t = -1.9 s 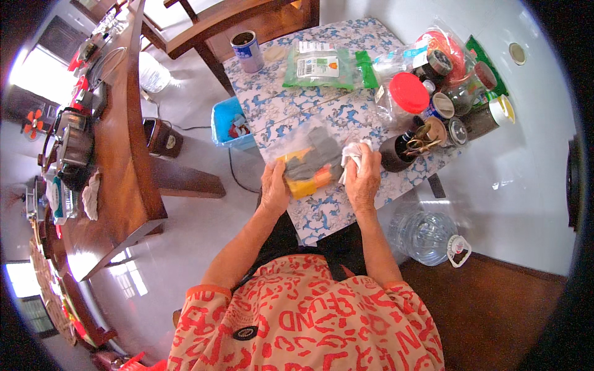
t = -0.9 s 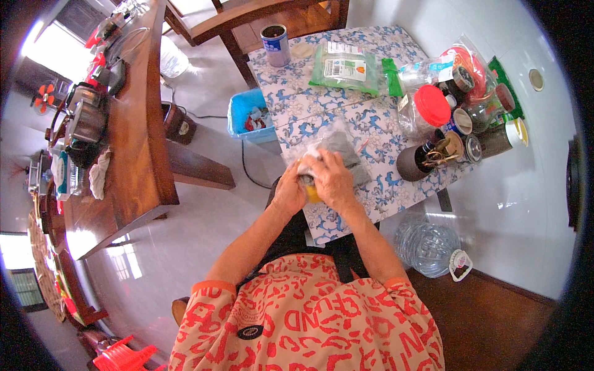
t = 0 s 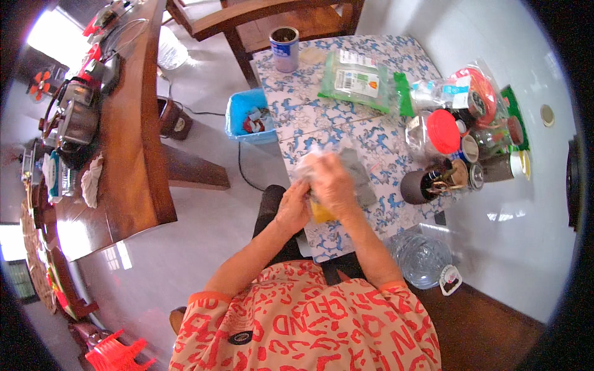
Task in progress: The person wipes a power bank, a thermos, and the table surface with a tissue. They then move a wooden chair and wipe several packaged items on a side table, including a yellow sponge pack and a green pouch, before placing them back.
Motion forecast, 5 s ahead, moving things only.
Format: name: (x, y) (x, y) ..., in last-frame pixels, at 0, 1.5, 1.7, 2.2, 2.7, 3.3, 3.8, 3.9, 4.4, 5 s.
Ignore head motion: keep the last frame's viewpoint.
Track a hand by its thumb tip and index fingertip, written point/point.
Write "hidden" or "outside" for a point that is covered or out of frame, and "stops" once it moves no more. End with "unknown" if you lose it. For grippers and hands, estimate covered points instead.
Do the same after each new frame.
clear zip bag with yellow and gray sponges: (342, 176) (298, 180) (306, 186) (309, 199) (307, 199) (306, 203) (313, 202) (306, 199) (315, 196) (311, 194)
white tissue: (310, 164) (362, 195) (337, 225) (363, 200) (335, 188) (307, 172) (342, 178) (317, 202) (358, 177) (362, 182)
left hand: (304, 182)/(314, 175) (288, 199)/(298, 175) (295, 208)/(306, 188) (299, 204)/(305, 190) (303, 202)/(304, 193) (309, 214)/(307, 198) (308, 210)/(309, 196) (304, 207)/(309, 196) (303, 204)/(306, 193) (298, 201)/(301, 188)
right hand: (319, 171)/(313, 156) (363, 214)/(361, 199) (337, 236)/(338, 223) (355, 206)/(363, 192) (335, 197)/(340, 184) (306, 180)/(309, 165) (341, 187)/(344, 172) (323, 209)/(322, 195) (350, 186)/(356, 173) (361, 189)/(368, 175)

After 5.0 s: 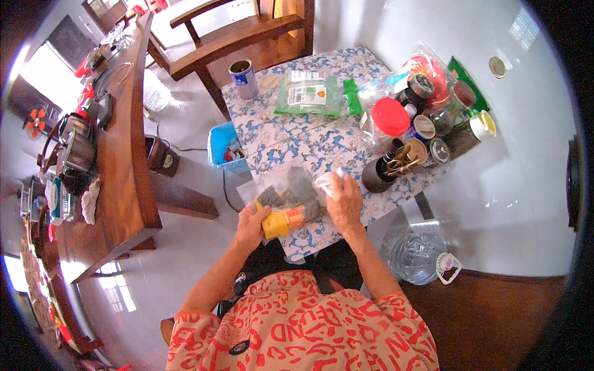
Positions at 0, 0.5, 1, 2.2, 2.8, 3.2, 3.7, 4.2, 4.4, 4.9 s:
clear zip bag with yellow and gray sponges: (282, 201) (272, 205) (271, 204) (120, 175) (115, 180) stops
white tissue: (327, 183) (328, 177) (327, 177) (339, 182) (324, 184) (325, 189) (329, 185) (300, 202) (299, 191) (322, 162)
green and clear plastic pouch: (316, 95) (316, 95) (316, 95) (316, 95) (316, 95) (319, 94) (306, 127) (312, 189) stops
left hand: (270, 208)/(273, 197) (259, 212)/(262, 201) (256, 208)/(259, 198) (104, 189)/(106, 189) (273, 134)/(260, 107) (298, 121)/(308, 96) (279, 152)/(291, 131) (295, 223)/(300, 201) (292, 225)/(298, 205) (293, 224)/(302, 201)
right hand: (327, 190)/(330, 174) (330, 188)/(328, 174) (328, 191)/(326, 177) (342, 194)/(338, 177) (324, 199)/(324, 182) (323, 204)/(325, 186) (326, 199)/(327, 184) (304, 217)/(302, 198) (303, 201)/(300, 183) (328, 168)/(330, 150)

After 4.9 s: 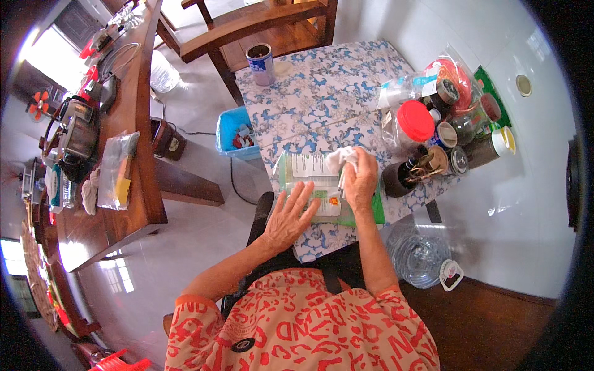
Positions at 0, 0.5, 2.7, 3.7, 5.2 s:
white tissue: (341, 160) (330, 149) (313, 195) (313, 205) (309, 190)
green and clear plastic pouch: (327, 188) (326, 188) (327, 189) (299, 171) (298, 173)
left hand: (305, 222)/(317, 200) (307, 220)/(319, 204) (306, 170)/(289, 139) (289, 185)/(287, 177) (281, 179)/(285, 177)
right hand: (346, 167)/(350, 149) (334, 161)/(334, 144) (316, 217)/(312, 204) (313, 230)/(311, 207) (312, 203)/(305, 182)

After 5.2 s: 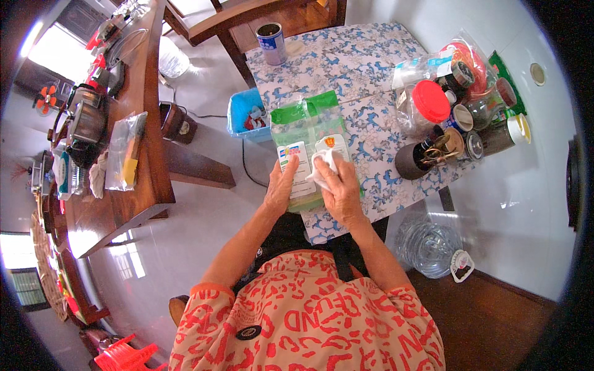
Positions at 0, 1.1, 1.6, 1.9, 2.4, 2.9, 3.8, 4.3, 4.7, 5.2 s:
white tissue: (322, 169) (336, 192) (369, 183) (361, 165) (353, 217) (364, 180) (339, 178) (354, 165) (335, 169) (317, 175)
green and clear plastic pouch: (311, 151) (313, 151) (310, 150) (317, 154) (300, 148) (314, 155) (292, 115) (308, 141) (315, 155) (324, 158)
left hand: (294, 157)/(298, 156) (304, 162)/(301, 156) (290, 168)/(296, 155) (286, 168)/(307, 157) (278, 168)/(292, 156) (287, 173)/(302, 161) (320, 188)/(302, 136) (304, 167)/(320, 147) (299, 179)/(321, 158) (309, 185)/(323, 164)
right hand: (325, 183)/(318, 159) (336, 210)/(327, 192) (374, 186)/(370, 165) (359, 166)/(361, 140) (356, 240)/(351, 216) (363, 195)/(361, 169) (316, 199)/(320, 176) (345, 181)/(348, 150) (340, 188)/(332, 158) (325, 193)/(310, 163)

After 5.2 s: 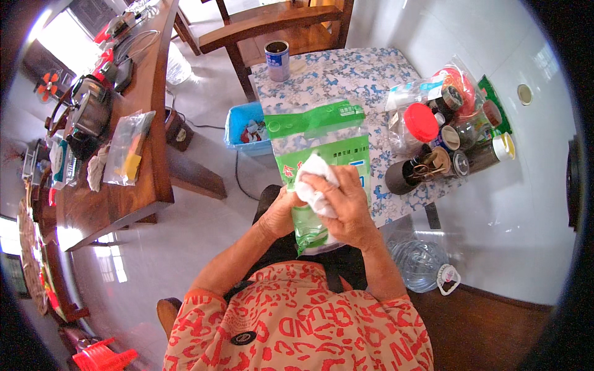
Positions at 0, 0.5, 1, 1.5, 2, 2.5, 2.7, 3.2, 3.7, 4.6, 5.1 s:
white tissue: (316, 183) (368, 147) (337, 157) (350, 174) (329, 182) (316, 227) (383, 179) (327, 230) (338, 209) (378, 169) (370, 191)
green and clear plastic pouch: (320, 170) (321, 176) (324, 172) (308, 163) (313, 163) (309, 156) (310, 157) (306, 149) (302, 149) (318, 172) (312, 171)
left hand: (306, 194)/(318, 176) (313, 200)/(324, 179) (316, 203)/(324, 182) (303, 176)/(317, 164) (294, 170)/(321, 169) (293, 172)/(313, 163) (298, 177)/(316, 157) (291, 170)/(307, 150) (291, 165)/(307, 147) (310, 198)/(327, 176) (300, 194)/(316, 173)
right hand: (321, 201)/(311, 171) (353, 165)/(359, 137) (334, 182)/(334, 149) (337, 195)/(352, 162) (325, 209)/(323, 173) (326, 240)/(314, 218) (372, 196)/(383, 169) (329, 242)/(328, 214) (329, 225)/(335, 196) (376, 176)/(380, 151) (375, 185)/(365, 177)

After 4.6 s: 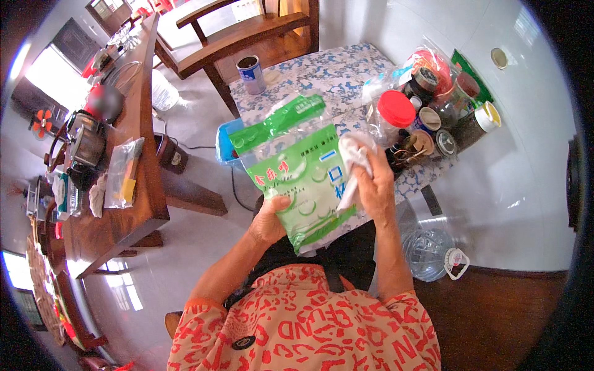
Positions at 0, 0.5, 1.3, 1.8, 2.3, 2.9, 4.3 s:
white tissue: (354, 160) (352, 185) (355, 179) (365, 181) (309, 177) (275, 192) hidden
green and clear plastic pouch: (296, 173) (291, 173) (290, 179) (281, 176) (291, 172) (306, 171) (287, 161)
left hand: (289, 198)/(307, 176) (280, 196)/(297, 175) (280, 197)/(293, 180) (276, 192)/(285, 173) (287, 197)/(300, 180) (306, 202)/(306, 176) (280, 202)/(285, 164)
right hand: (353, 168)/(352, 143) (355, 178)/(347, 172) (371, 159)/(354, 160) (391, 153)/(373, 157) (304, 212)/(297, 193) (286, 215)/(274, 199) (344, 142)/(347, 125)

